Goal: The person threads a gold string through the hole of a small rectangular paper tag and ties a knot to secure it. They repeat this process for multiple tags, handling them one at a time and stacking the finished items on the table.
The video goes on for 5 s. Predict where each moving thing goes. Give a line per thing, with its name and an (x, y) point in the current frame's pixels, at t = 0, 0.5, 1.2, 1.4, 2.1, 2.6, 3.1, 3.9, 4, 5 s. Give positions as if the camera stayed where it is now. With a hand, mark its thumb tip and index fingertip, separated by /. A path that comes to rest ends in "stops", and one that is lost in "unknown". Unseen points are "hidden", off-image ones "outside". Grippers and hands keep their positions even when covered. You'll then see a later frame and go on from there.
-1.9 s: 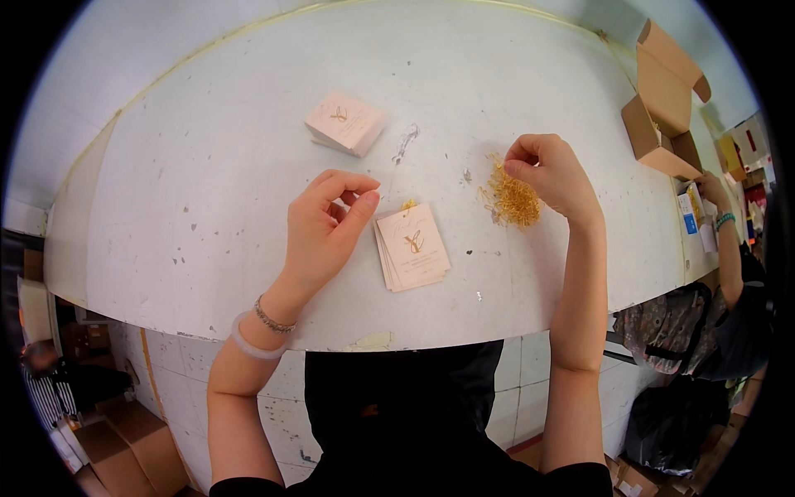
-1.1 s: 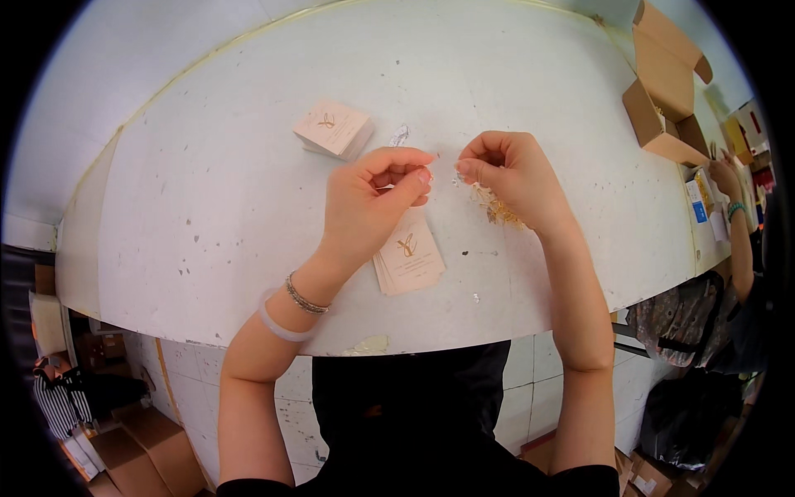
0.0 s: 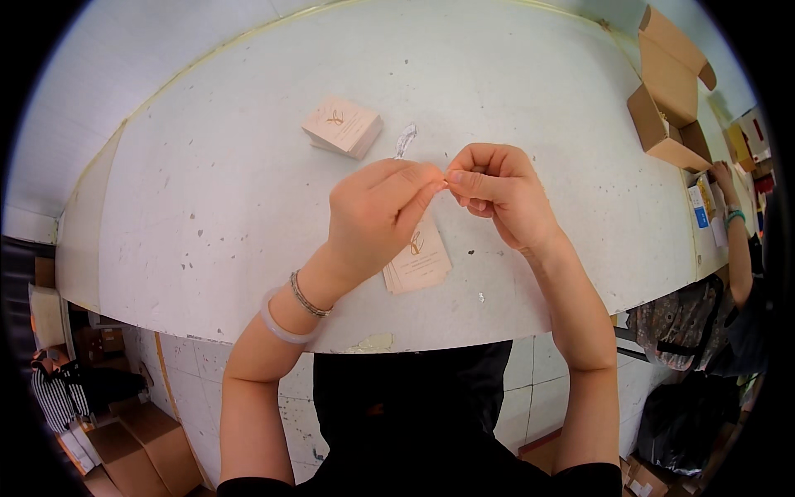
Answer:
pale pink paper tag with gold logo: (340, 122) (340, 122) (340, 122) (340, 122) (340, 122) (340, 122) (292, 113) (430, 173) (432, 172) (416, 250)
small gold tag fastener: (445, 181) (440, 166) (442, 180) (445, 175) (439, 173) (440, 167) (434, 159) (452, 157) (453, 157) (413, 206)
left hand: (434, 181)/(435, 177) (424, 176)/(429, 176) (422, 181)/(425, 178) (423, 179)/(428, 175) (421, 177)/(430, 170) (415, 166)/(416, 169) (298, 115)/(267, 97) (420, 188)/(407, 186) (422, 188)/(408, 187) (397, 273)/(392, 277)
right hand: (451, 175)/(453, 187) (448, 167)/(448, 174) (449, 173)/(448, 185) (452, 168)/(452, 182) (445, 167)/(447, 182) (445, 160)/(445, 170) (437, 155)/(437, 168) (460, 168)/(464, 167) (461, 167)/(465, 166) (416, 205)/(418, 206)

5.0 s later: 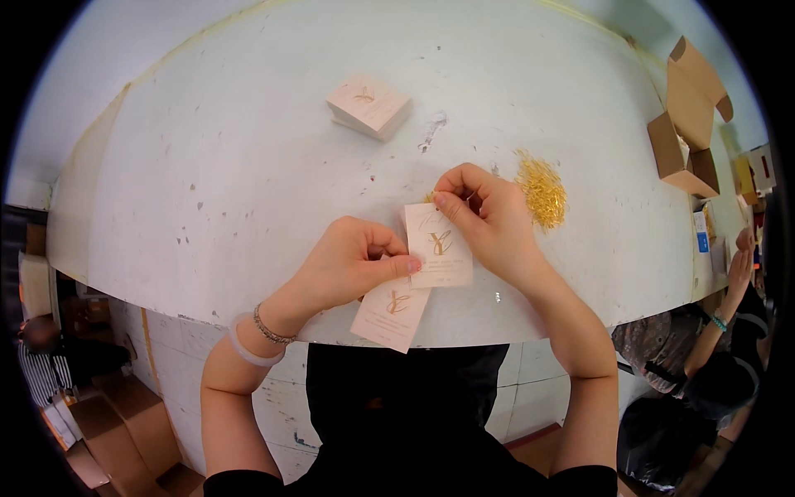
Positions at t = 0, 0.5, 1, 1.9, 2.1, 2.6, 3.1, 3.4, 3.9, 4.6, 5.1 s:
pale pink paper tag with gold logo: (393, 311) (348, 318) (365, 302) (455, 190) (461, 168) (449, 166) (447, 173) (451, 176) (456, 179) (459, 180) (445, 179)
small gold tag fastener: hidden hidden hidden (494, 176) (481, 191) (465, 195) (457, 194) (459, 200) (464, 200) (470, 203) (490, 165)
left hand: (412, 266)/(404, 269) (374, 294)/(363, 285) (374, 286)/(375, 275) (446, 199)/(451, 190) (462, 204)/(469, 192) (441, 200)/(453, 186) (425, 188)/(440, 184) (434, 196)/(441, 191) (438, 200)/(450, 197) (434, 196)/(450, 190) (435, 190)/(431, 165)
right hand: (439, 197)/(441, 199) (434, 204)/(439, 203) (510, 165)/(508, 161) (498, 167)/(494, 168) (489, 172)/(487, 177) (477, 179)/(474, 189) (463, 192)/(464, 197) (468, 196)/(473, 203) (471, 194)/(481, 200) (481, 190)/(478, 198) (489, 173)/(486, 173)

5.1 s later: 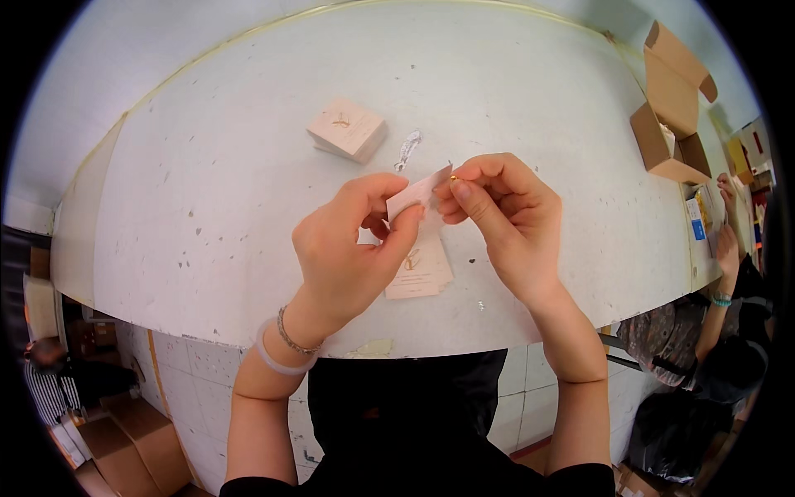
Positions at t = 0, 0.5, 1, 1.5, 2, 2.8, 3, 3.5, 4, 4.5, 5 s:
pale pink paper tag with gold logo: (419, 195) (444, 202) (432, 197) (409, 251) (401, 253) (401, 259) (402, 259) (415, 267) stops
pale pink paper tag with gold logo: (345, 124) (345, 124) (345, 124) (345, 124) (345, 124) (345, 124) (345, 124) (349, 119) (333, 105) (445, 162) (434, 162)
small gold tag fastener: (453, 178) (448, 186) (462, 189) (410, 214) (411, 216) (415, 218) (415, 218) (415, 218) (415, 218) hidden hidden
small gold tag fastener: hidden hidden hidden hidden hidden hidden hidden hidden (470, 185) (449, 188) (441, 182)
left hand: (406, 206)/(399, 184) (420, 210)/(430, 199) (419, 230)/(450, 207) (389, 240)/(380, 234) (388, 236)/(382, 229) (390, 234)/(383, 219) (390, 234)/(383, 218) (338, 126)/(311, 118) (325, 108)/(310, 85) (437, 186)/(446, 182) (426, 184)/(422, 181)
right hand: (455, 186)/(452, 186) (452, 194)/(453, 184) (469, 185)/(474, 185) (420, 213)/(426, 212) (422, 218)/(430, 218) (436, 212)/(440, 192) (433, 222)/(435, 197) (490, 196)/(496, 189) (481, 185)/(483, 183) (455, 186)/(464, 176) (452, 184)/(450, 187)

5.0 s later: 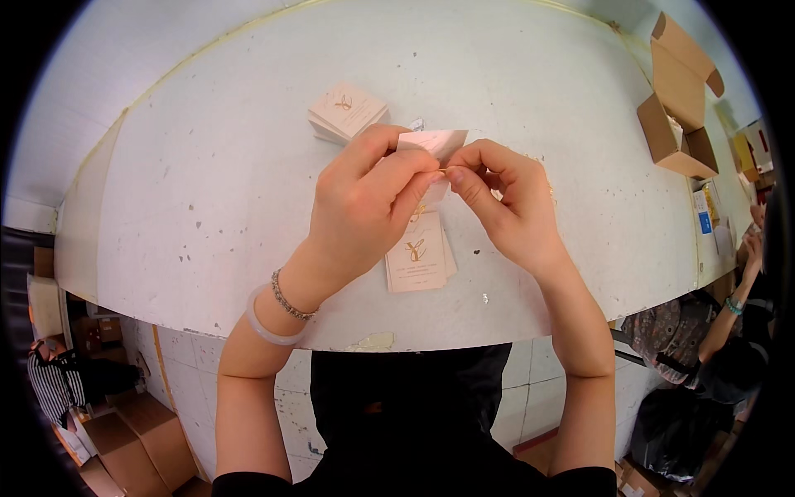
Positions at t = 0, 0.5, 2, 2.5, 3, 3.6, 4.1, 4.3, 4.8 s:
pale pink paper tag with gold logo: (434, 149) (439, 149) (436, 150) (437, 150) (438, 150) (434, 232) (433, 223) (429, 182) (444, 167)
small gold tag fastener: (442, 170) (450, 166) (449, 169) (449, 163) (454, 166) (454, 183) (450, 174) (464, 172) (469, 159)
left hand: (427, 173)/(422, 169) (430, 175)/(436, 164) (428, 172)/(442, 161) (431, 174)/(439, 162) (431, 176)/(442, 161) (438, 189)/(450, 206) (438, 183)/(447, 192) (430, 180)/(440, 144) (421, 174)/(427, 139)
right hand: (454, 172)/(452, 176) (455, 166)/(459, 173) (457, 160)/(457, 181) (455, 166)/(464, 178) (460, 166)/(466, 174) (462, 184)/(458, 178) (458, 174)/(463, 174) (472, 165)/(477, 165) (471, 158)/(478, 159)

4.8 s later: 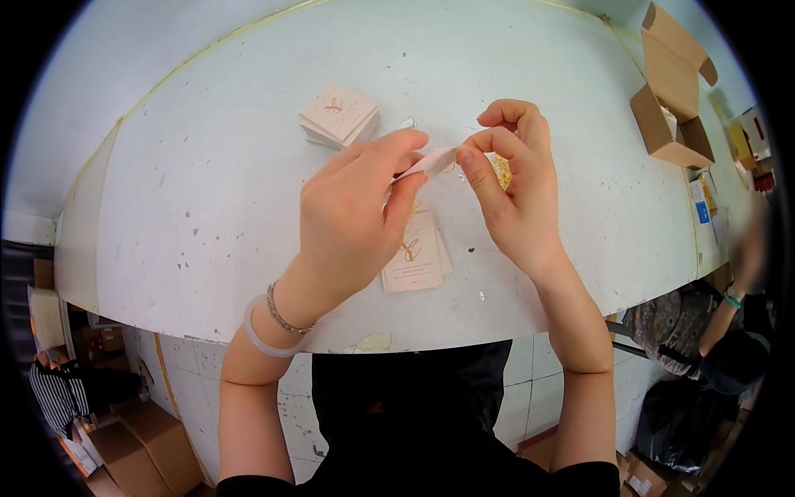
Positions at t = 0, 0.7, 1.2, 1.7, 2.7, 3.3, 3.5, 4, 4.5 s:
pale pink paper tag with gold logo: (427, 165) (411, 240) (382, 250) (387, 245) (389, 280) stops
small gold tag fastener: (458, 157) (415, 193) (408, 207) (410, 206) (406, 207) hidden hidden hidden hidden
small gold tag fastener: hidden hidden hidden hidden hidden (473, 178) (463, 181) (410, 320) (335, 357)
left hand: (411, 173)/(415, 138) (392, 215)/(388, 210) (388, 231)/(386, 226) (389, 230)/(387, 219) (366, 190)/(364, 182) (461, 195)/(461, 184) (452, 205)/(454, 195) (385, 324)/(382, 321) (327, 348)/(323, 348)
right hand: (461, 156)/(468, 156) (422, 192)/(427, 194) (415, 206)/(422, 209) (422, 199)/(428, 199) (486, 173)/(497, 171) (479, 175)/(485, 177) (465, 178)/(472, 186) (418, 314)/(420, 308) (342, 360)/(348, 358)

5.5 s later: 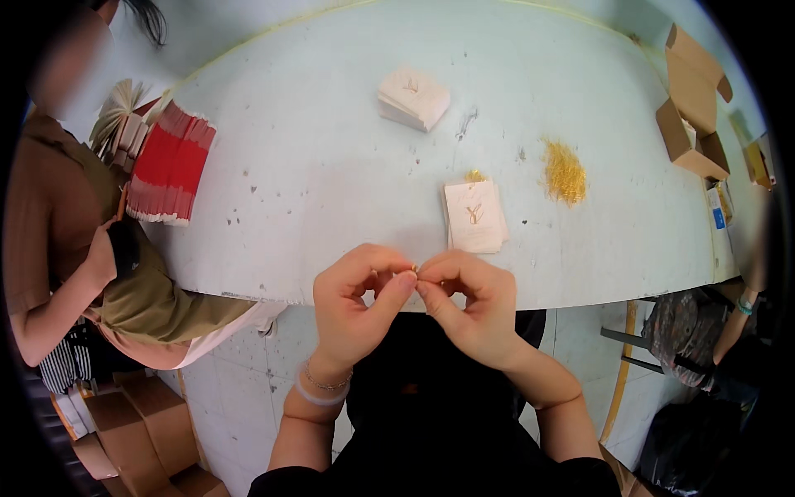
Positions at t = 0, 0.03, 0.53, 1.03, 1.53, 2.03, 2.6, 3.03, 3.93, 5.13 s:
pale pink paper tag with gold logo: (414, 91) (414, 91) (411, 94) (380, 76) (457, 197) (460, 205) (463, 203) (470, 215) (472, 222) (488, 239)
small gold tag fastener: (415, 271) (416, 275) (484, 250) (478, 240) (475, 211) (460, 209) (470, 205) (483, 199) (470, 181) (474, 179)
left hand: (406, 272)/(408, 272) (408, 271)/(409, 271) (395, 94)/(368, 88) (377, 76)/(366, 70) (425, 200)/(431, 186) (432, 220)/(442, 208) (435, 215)/(445, 203) (439, 234)/(454, 212) (460, 215)/(453, 189) (482, 213)/(487, 207)
right hand: (420, 283)/(425, 279) (424, 284)/(428, 278) (491, 255)/(487, 240) (489, 240)/(484, 233) (482, 218)/(480, 212) (469, 212)/(476, 205) (479, 208)/(482, 199) (490, 195)/(489, 196) (479, 172)/(479, 172) (506, 204)/(507, 198)

